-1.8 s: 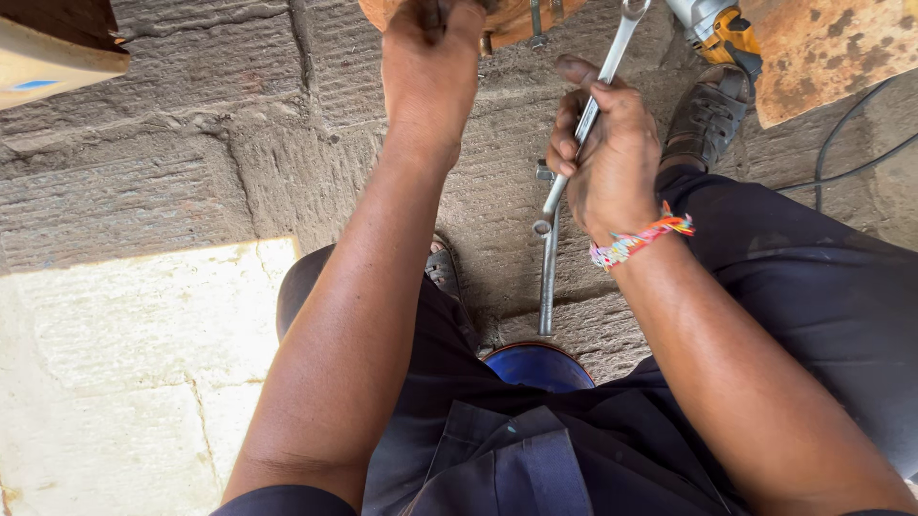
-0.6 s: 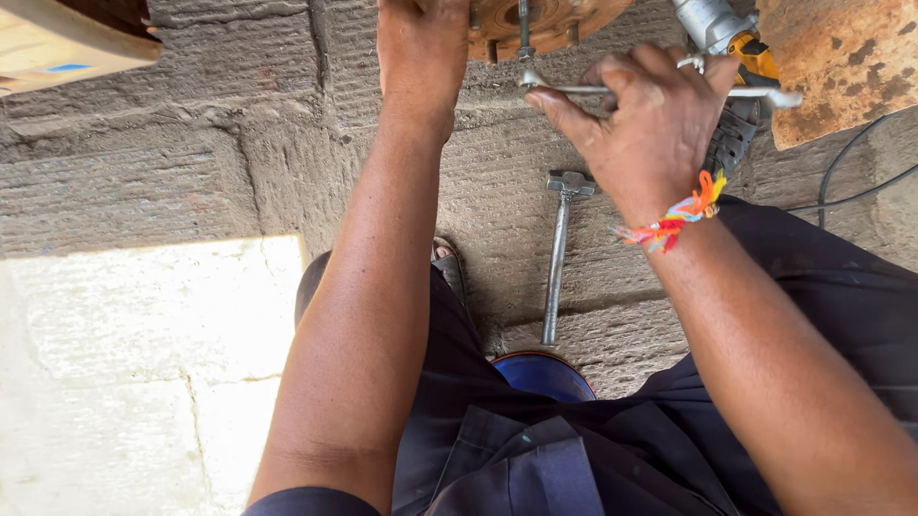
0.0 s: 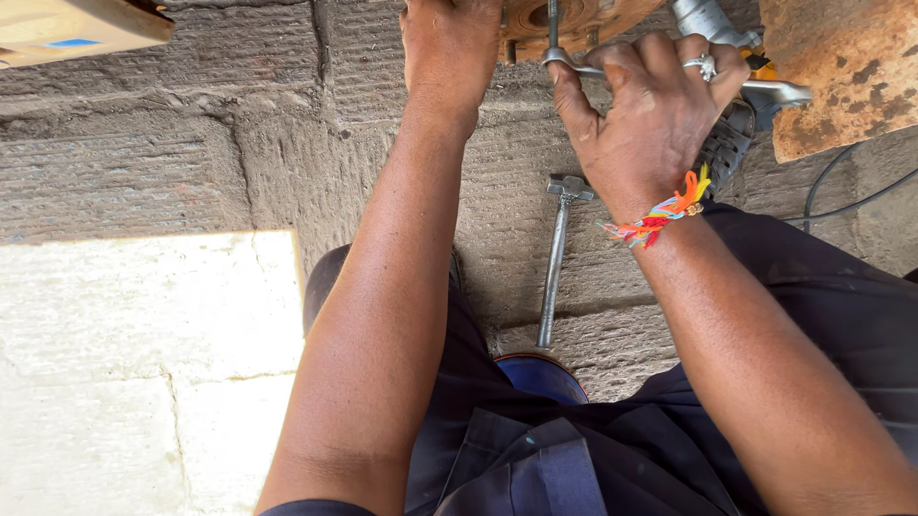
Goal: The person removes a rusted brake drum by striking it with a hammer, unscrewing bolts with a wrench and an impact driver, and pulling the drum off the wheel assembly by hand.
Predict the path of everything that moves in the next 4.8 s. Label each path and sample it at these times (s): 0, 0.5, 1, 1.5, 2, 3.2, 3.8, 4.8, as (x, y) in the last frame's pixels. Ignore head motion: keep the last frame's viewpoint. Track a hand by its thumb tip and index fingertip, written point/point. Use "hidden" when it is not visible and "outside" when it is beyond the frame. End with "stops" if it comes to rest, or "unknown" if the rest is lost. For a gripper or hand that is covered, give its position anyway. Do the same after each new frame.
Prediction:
silver ring wrench: (674, 77) (597, 93) (513, 91) (671, 77) (649, 77) (730, 46) (542, 112) (627, 87)
long steel bolt: (554, 26) (555, 26) (568, 24) (557, 20) (554, 21) (565, 15) (557, 19) (575, 21)
rusted brake drum: (538, 17) (541, 20) (547, 21) (539, 13) (536, 15) hidden (543, 7) outside
left hand: outside outside/(480, 5) outside/(476, 2) outside outside unknown
right hand: (567, 82)/(602, 78) (558, 68)/(562, 68) (569, 70)/(533, 63) (567, 75)/(581, 63) (551, 53)/(564, 52) (570, 73)/(587, 53) (557, 88)/(541, 96) (580, 83)/(617, 108)

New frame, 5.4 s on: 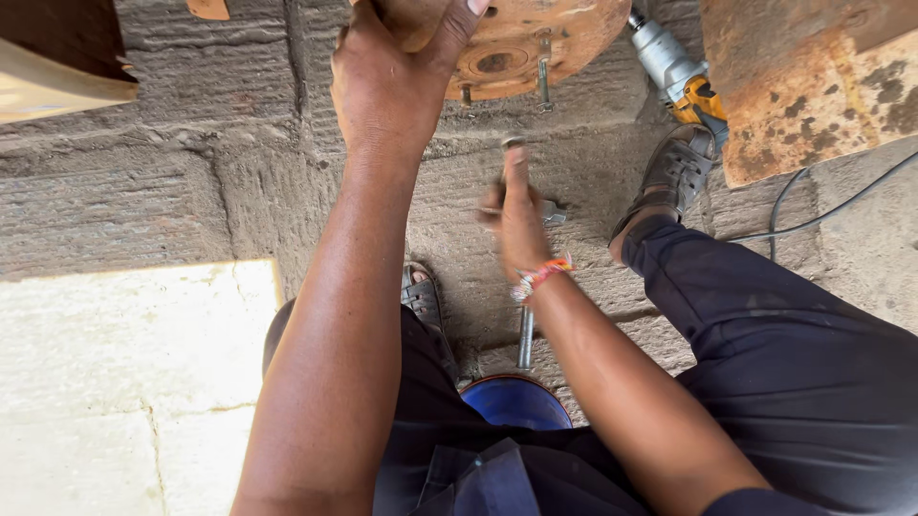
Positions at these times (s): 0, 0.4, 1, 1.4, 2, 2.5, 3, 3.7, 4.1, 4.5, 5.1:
silver ring wrench: (508, 179) (652, 114) (652, 94) (471, 150) (662, 134) (680, 101) (488, 162) (696, 132) (722, 106) (695, 97) (599, 158)
long steel bolt: (544, 83) (544, 83) (527, 79) (531, 97) (560, 73) (548, 77) (569, 110) (572, 75) (575, 78) (562, 79) (599, 90)
rusted brake drum: (502, 37) (489, 31) (484, 41) (485, 29) (515, 34) (506, 43) (520, 34) (525, 29) (555, 34) (545, 43) (566, 36)
left hand: (486, 8)/(389, 3) (489, 74)/(355, 20) (459, 57)/(363, 34) (466, 66)/(358, 41) (479, 52)/(384, 25) (482, 53)/(386, 33) (500, 73)/(413, 42) (494, 45)/(400, 19) (540, 28)/outside (533, 35)/(489, 16) (542, 62)/(425, 17)
right hand: (528, 143)/(504, 183) (549, 143)/(632, 123) (625, 119)/(669, 93) (443, 135)/(433, 158) (611, 154)/(692, 144) (623, 126)/(716, 97) (471, 137)/(458, 161) (650, 155)/(734, 155) (665, 139)/(771, 128) (649, 137)/(754, 125) (601, 139)/(589, 152)

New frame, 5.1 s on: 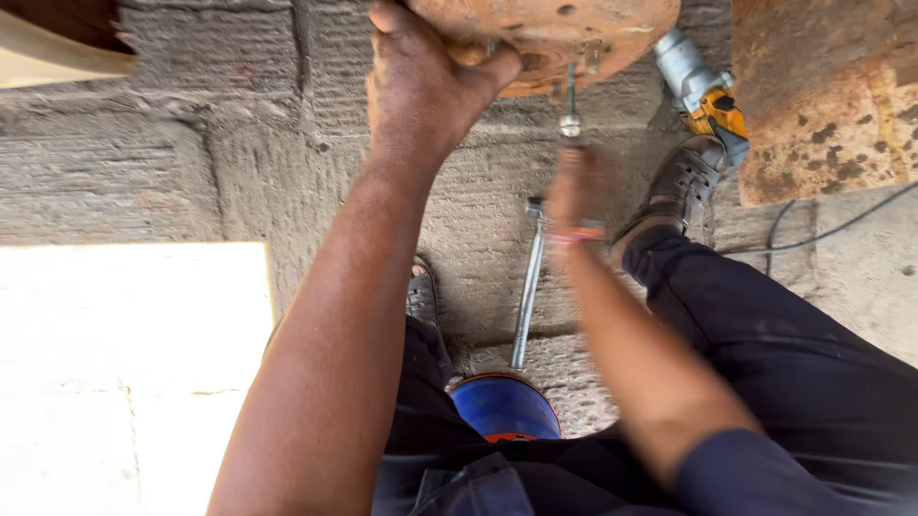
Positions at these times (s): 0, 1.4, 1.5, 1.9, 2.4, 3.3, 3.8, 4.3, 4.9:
silver ring wrench: (571, 158) (702, 82) (695, 80) (695, 100) (491, 163) (697, 102) (692, 109) (503, 146) (668, 145)
long steel bolt: (571, 92) (553, 77) (550, 75) (561, 72) (569, 100) (560, 71) (572, 71) (594, 80) (573, 76)
rusted brake drum: (534, 34) (521, 43) (519, 42) (523, 34) (533, 49) (524, 46) (529, 42) (558, 21) (531, 40)
left hand: (511, 59)/(397, 12) (495, 38)/(425, 4) (497, 38)/(425, 6) (496, 50)/(423, 19) (498, 62)/(400, 28) (498, 42)/(455, 16) (493, 56)/(424, 25) (499, 66)/(407, 29) (488, 53)/(417, 22)
right hand: (572, 138)/(561, 152) (659, 131)/(741, 87) (655, 127)/(740, 84) (714, 104)/(722, 109) (436, 159)/(435, 185) (662, 141)/(738, 121) (706, 100)/(719, 108) (440, 146)/(439, 177) (632, 158)/(694, 168)

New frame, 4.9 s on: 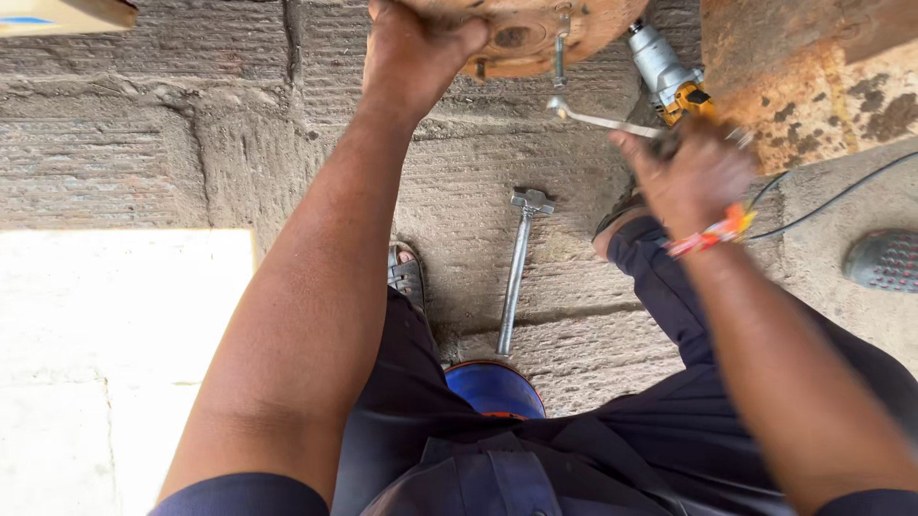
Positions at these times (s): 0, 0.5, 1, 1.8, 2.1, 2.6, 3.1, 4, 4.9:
silver ring wrench: (648, 132) (672, 85) (531, 148) (635, 159) (675, 123) (685, 118) (670, 112) (526, 171) (664, 130)
long steel bolt: (558, 60) (547, 64) (565, 90) (556, 82) (556, 82) (554, 77) (550, 79) (562, 103) (568, 74)
rusted brake drum: (519, 26) (522, 39) (529, 19) (522, 38) (521, 30) (523, 36) (519, 43) (532, 40) (527, 40)
left hand: (479, 34)/(412, 7) (501, 28)/(461, 23) (505, 44)/outside (497, 53)/(398, 27) (509, 34)/outside (504, 43)/(441, 17) (508, 41)/(451, 16) (513, 65)/(412, 24) (500, 73)/(434, 52)
right hand: (614, 143)/(673, 155) (636, 119)/(711, 91) (506, 107)/(484, 108) (604, 165)/(656, 181) (643, 136)/(715, 140) (642, 139)/(717, 131) (634, 130)/(708, 124) (501, 176)/(498, 191) (630, 142)/(694, 133)

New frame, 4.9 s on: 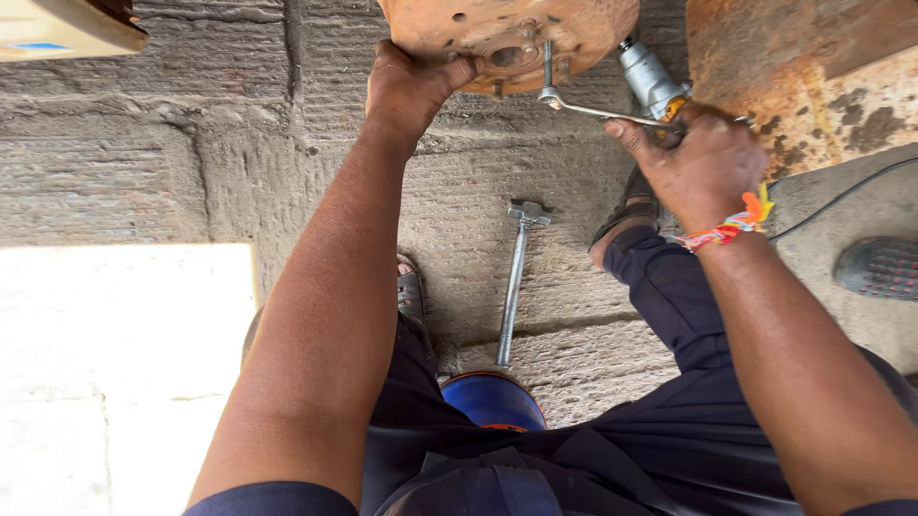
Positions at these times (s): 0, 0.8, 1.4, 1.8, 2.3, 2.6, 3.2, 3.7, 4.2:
silver ring wrench: (645, 122) (626, 113) (479, 166) (456, 196) (607, 137) (643, 108) (614, 115) (613, 110) (591, 131)
long steel bolt: (548, 66) (499, 66) (507, 92) (526, 81) (516, 61) (516, 62) (502, 63) (501, 64) (505, 78)
rusted brake drum: (509, 34) (458, 31) (475, 17) outside (472, 6) (469, 27) (459, 37) stops
left hand: (483, 66)/(419, 47) (428, 80)/(394, 52) (440, 77)/(426, 61) (452, 70)/(415, 40) (455, 62)/(388, 38) (448, 71)/(406, 47) (434, 78)/(405, 55) (432, 75)/(403, 49) (440, 74)/(403, 44)
right hand: (612, 134)/(675, 125) (661, 86)/(665, 99) (455, 144)/(453, 155) (422, 182)/(428, 204) (575, 150)/(629, 144) (607, 133)/(684, 125) (597, 132)/(643, 120) (591, 127)/(634, 126) (603, 112)/(606, 131)

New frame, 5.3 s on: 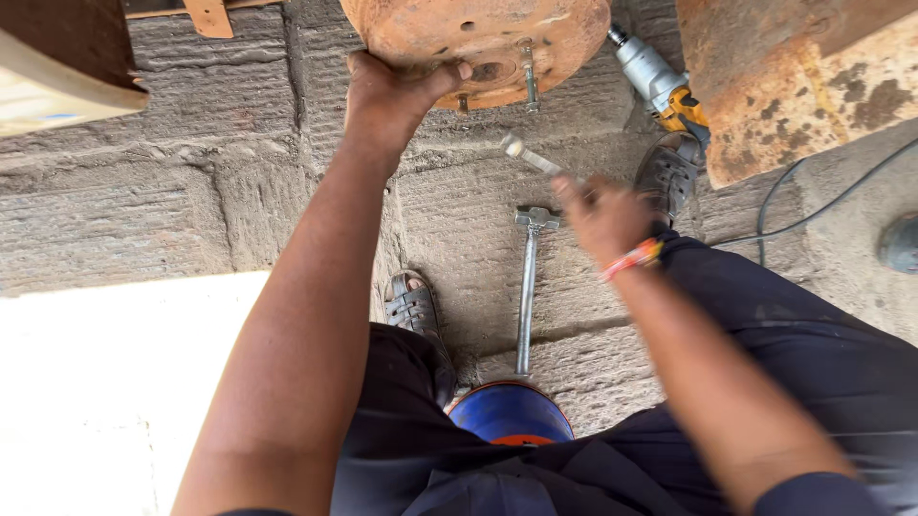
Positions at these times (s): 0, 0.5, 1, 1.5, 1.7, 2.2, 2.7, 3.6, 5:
silver ring wrench: (564, 176) (658, 125) (631, 132) (610, 146) (481, 168) (546, 191) (667, 119) (691, 109) (502, 272)
long steel bolt: (531, 89) (536, 88) (538, 85) (545, 102) (551, 112) (552, 86) (551, 82) (553, 88) (532, 101)
rusted brake drum: (479, 40) (486, 52) (493, 54) (500, 37) (510, 34) (502, 34) (502, 36) (510, 53) (489, 54)
left hand: (468, 69)/(395, 47) (470, 72)/(404, 46) (472, 67)/(411, 42) (473, 82)/(438, 54) (486, 85)/(415, 56) (479, 68)/(414, 46) (478, 65)/(413, 48) (481, 62)/(415, 20) (487, 71)/(367, 31)
right hand: (557, 190)/(585, 207) (630, 148)/(700, 135) (609, 139)/(671, 143) (606, 142)/(607, 143) (440, 159)/(438, 160) (539, 204)/(527, 218) (629, 139)/(710, 124) (656, 139)/(737, 122) (511, 281)/(529, 279)

